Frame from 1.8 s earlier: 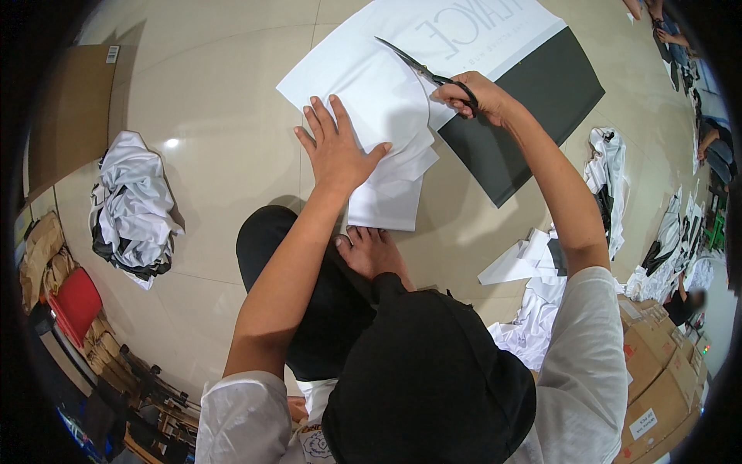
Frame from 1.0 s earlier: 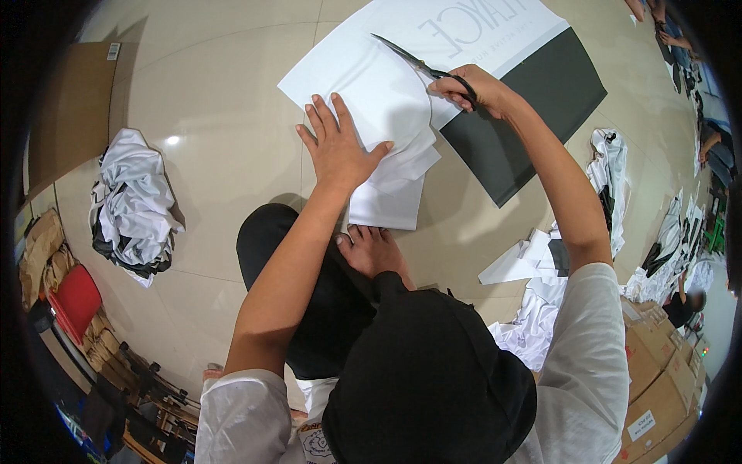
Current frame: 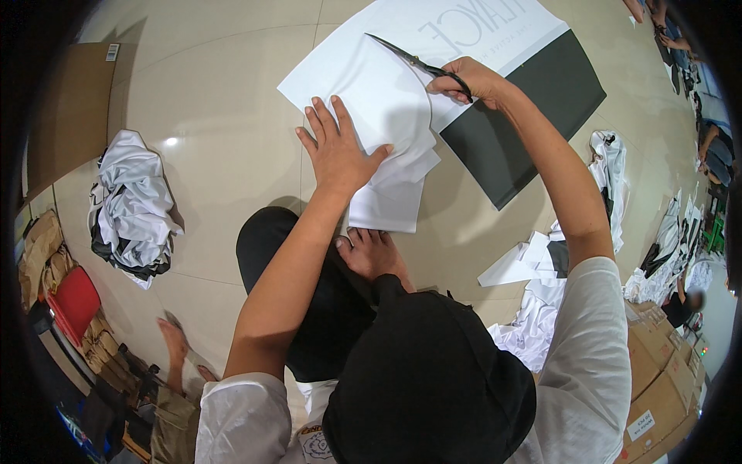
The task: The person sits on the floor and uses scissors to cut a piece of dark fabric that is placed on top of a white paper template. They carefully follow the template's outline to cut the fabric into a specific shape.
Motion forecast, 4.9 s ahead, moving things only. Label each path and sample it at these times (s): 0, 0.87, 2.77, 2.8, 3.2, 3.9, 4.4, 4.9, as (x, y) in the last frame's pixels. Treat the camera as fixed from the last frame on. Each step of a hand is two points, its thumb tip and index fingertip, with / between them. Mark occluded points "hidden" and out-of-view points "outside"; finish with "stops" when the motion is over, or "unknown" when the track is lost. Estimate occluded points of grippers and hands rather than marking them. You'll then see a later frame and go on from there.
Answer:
black scissors: (419, 63) (412, 57) (387, 47) (381, 45) (390, 96) (483, 275) (558, 360) (465, 299)
large white fabric offcut: (371, 122) hidden hidden hidden (369, 145) (460, 258) (522, 347) hidden
right hand: (430, 89)/(444, 91) (421, 78)/(435, 84) (383, 61)/(407, 71) (378, 60)/(402, 68) (376, 136)/(407, 123) (458, 290)/(464, 294) (550, 350)/(548, 358) (452, 312)/(458, 317)

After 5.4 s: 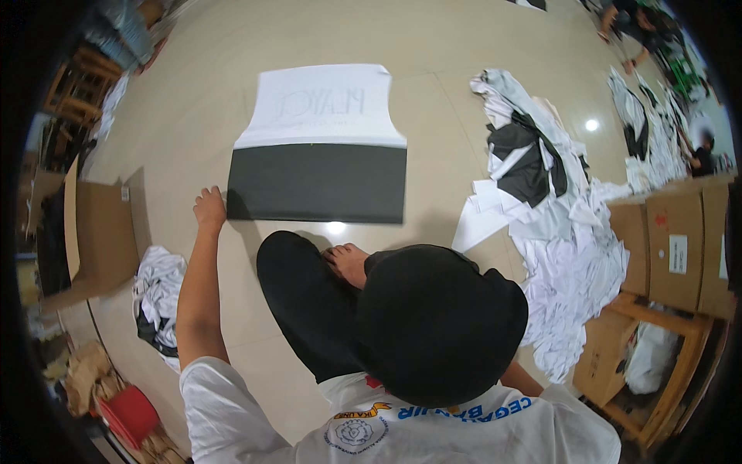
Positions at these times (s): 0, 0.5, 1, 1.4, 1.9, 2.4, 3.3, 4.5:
black scissors: hidden hidden hidden hidden (423, 226) (420, 237) (407, 231) (406, 232)
dark and white printed fabric panel: (320, 146) (298, 155) (289, 156) (289, 171) (294, 160) (294, 168) hidden hidden
left hand: (219, 199)/(215, 194) (368, 194)/(356, 171) (341, 221)/(336, 175) (338, 231)/(322, 211) (353, 188)/(333, 159) (357, 223)/(333, 176) unknown
right hand: (473, 307)/(479, 305) (455, 290)/(457, 285) (347, 268)/(347, 260) (338, 268)/(336, 260) (342, 271)/(340, 262) (419, 254)/(429, 268) (404, 247)/(411, 262) (404, 252)/(413, 262)

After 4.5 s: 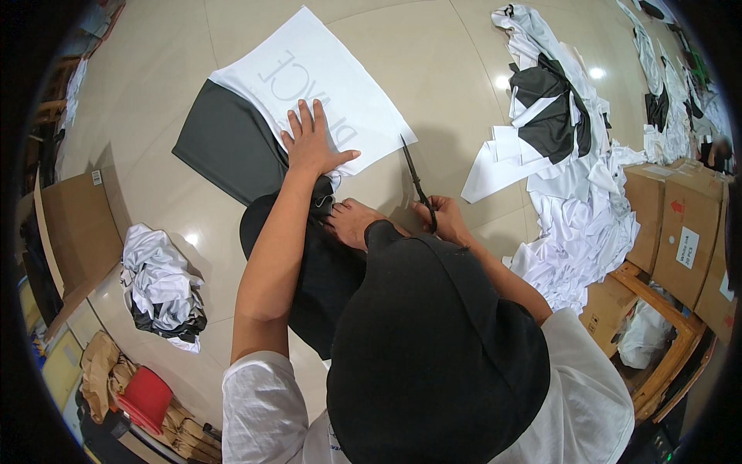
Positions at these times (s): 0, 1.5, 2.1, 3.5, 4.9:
black scissors: (416, 181) (414, 171) (412, 167) (408, 155) (402, 141)
right hand: (414, 204)/(424, 215) (413, 194)/(421, 206) (408, 189)/(419, 201) (404, 178)/(414, 187) (398, 163)/(408, 172)

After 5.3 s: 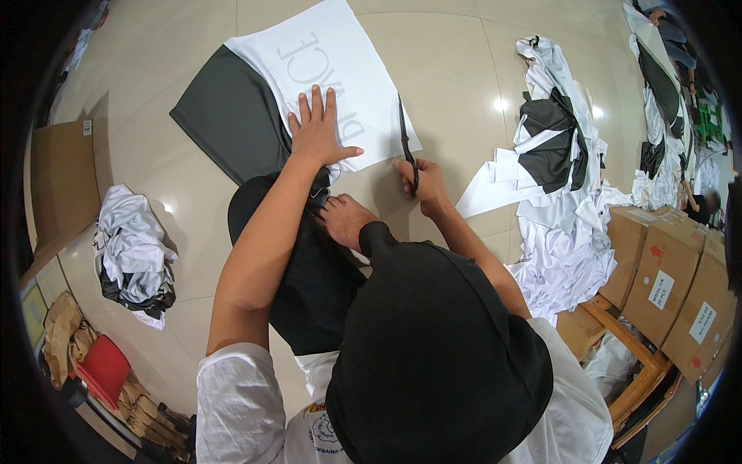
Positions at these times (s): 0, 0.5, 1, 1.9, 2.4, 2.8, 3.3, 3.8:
black scissors: (406, 142) (405, 138) (405, 138) (409, 183) (397, 158) stops
dark and white printed fabric panel: hidden hidden (291, 92) (271, 104) (263, 109) stops
right hand: (397, 162)/(405, 174) (397, 160)/(404, 171) (397, 160)/(404, 170) (412, 207)/(423, 217) (406, 181)/(419, 186) stops

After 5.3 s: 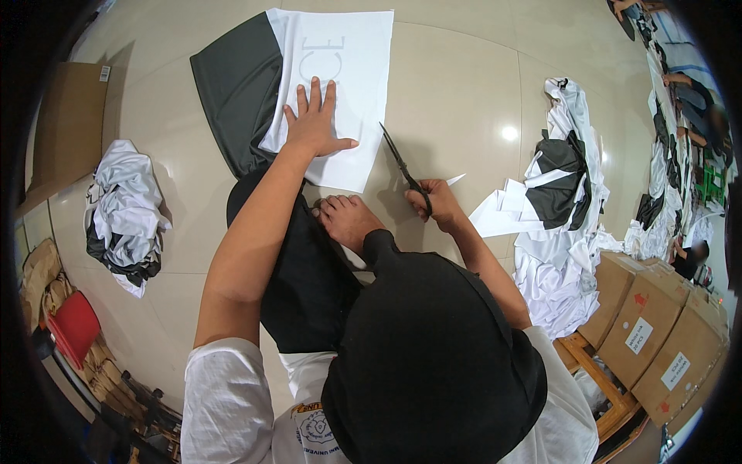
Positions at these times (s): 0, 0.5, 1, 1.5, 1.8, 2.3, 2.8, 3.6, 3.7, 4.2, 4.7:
black scissors: (403, 168) (400, 165) (398, 164) (397, 165) (394, 164) (390, 160) (387, 157) (382, 150) (382, 150) (379, 148) (378, 145)
right hand: (406, 194)/(416, 202) (399, 189)/(409, 200) (395, 188)/(400, 196) (394, 190)/(400, 199) (390, 189)/(398, 201) (385, 185)/(391, 197) (378, 179)/(385, 192) (373, 173)/(378, 188) (373, 173)/(378, 188) (369, 169)/(373, 184) (367, 165)/(370, 179)

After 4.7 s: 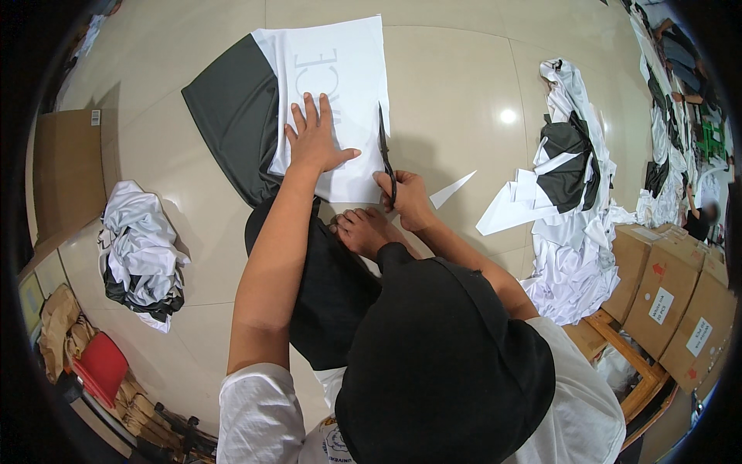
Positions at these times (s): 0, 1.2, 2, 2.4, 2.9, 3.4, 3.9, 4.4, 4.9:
black scissors: (386, 153) (382, 142) (380, 132) (379, 132) (377, 128) (375, 126) stops
right hand: (378, 175)/(383, 189) (373, 165)/(379, 178) (369, 154)/(375, 167) (367, 155)/(372, 167) (364, 149)/(369, 160) (361, 145)/(366, 157) (358, 143)/(365, 154) stops

